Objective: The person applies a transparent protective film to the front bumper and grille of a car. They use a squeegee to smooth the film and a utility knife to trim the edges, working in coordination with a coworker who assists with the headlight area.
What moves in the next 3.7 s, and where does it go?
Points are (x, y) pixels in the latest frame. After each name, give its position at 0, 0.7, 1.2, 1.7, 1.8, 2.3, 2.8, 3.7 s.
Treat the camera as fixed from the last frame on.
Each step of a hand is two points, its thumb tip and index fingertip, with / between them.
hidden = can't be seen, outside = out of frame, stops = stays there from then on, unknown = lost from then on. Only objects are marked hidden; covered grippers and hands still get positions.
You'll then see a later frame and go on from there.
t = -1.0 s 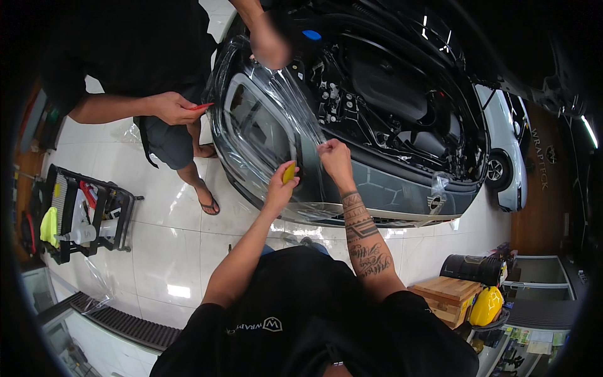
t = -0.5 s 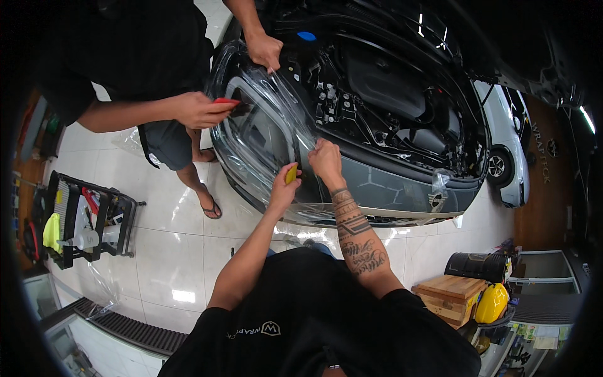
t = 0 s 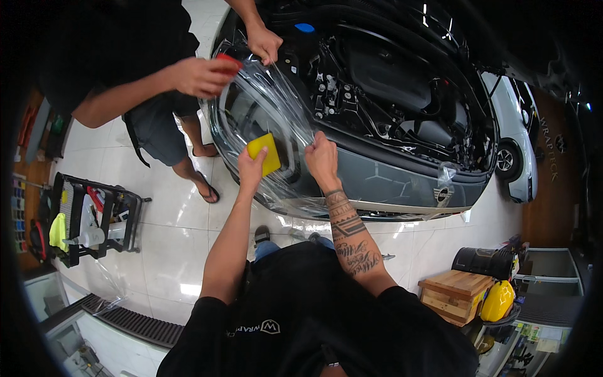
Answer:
yellow squeegee: (264, 154) (256, 112) (278, 153) (276, 144) (280, 147) (273, 149) (284, 162) (293, 182)
large transparent protective film sheet: (267, 127) (271, 122) (271, 125) (271, 125) (271, 124) (273, 125) (273, 130) (287, 143)
left hand: (266, 149)/(264, 146) (255, 120)/(253, 103) (281, 146)/(276, 143) (276, 137)/(272, 134) (282, 141)/(277, 138) (273, 141)/(266, 135) (286, 157)/(280, 155) (290, 189)/(289, 174)
right hand: (311, 148)/(314, 144) (310, 148)/(315, 146) (315, 144)/(318, 145) (313, 145)/(317, 147) (313, 146)/(317, 147) (310, 145)/(316, 142) (310, 146)/(317, 143) (362, 249)/(365, 246)

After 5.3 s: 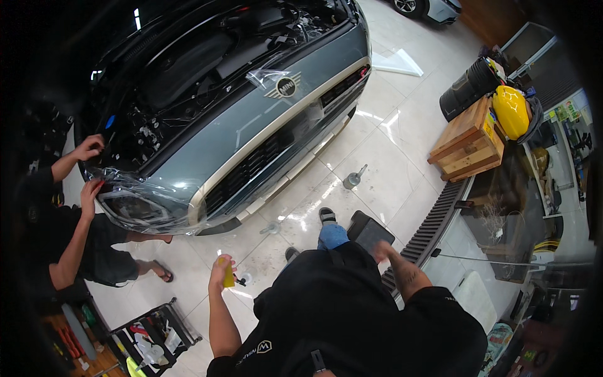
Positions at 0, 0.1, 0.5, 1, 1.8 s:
yellow squeegee: (227, 272) (216, 274) (274, 331) (282, 330) (296, 328)
small clear film scrap: (267, 78) (267, 78) (256, 82) (259, 86) (274, 63)
left hand: (226, 257)/(228, 257) (224, 260)/(225, 260) (265, 316)/(265, 317) (324, 317)/(322, 318) (284, 312)/(280, 312)
right hand: (370, 255)/(372, 255) (345, 213)/(346, 213) (273, 78)/(272, 72) (277, 88)/(277, 88) (287, 55)/(293, 45)

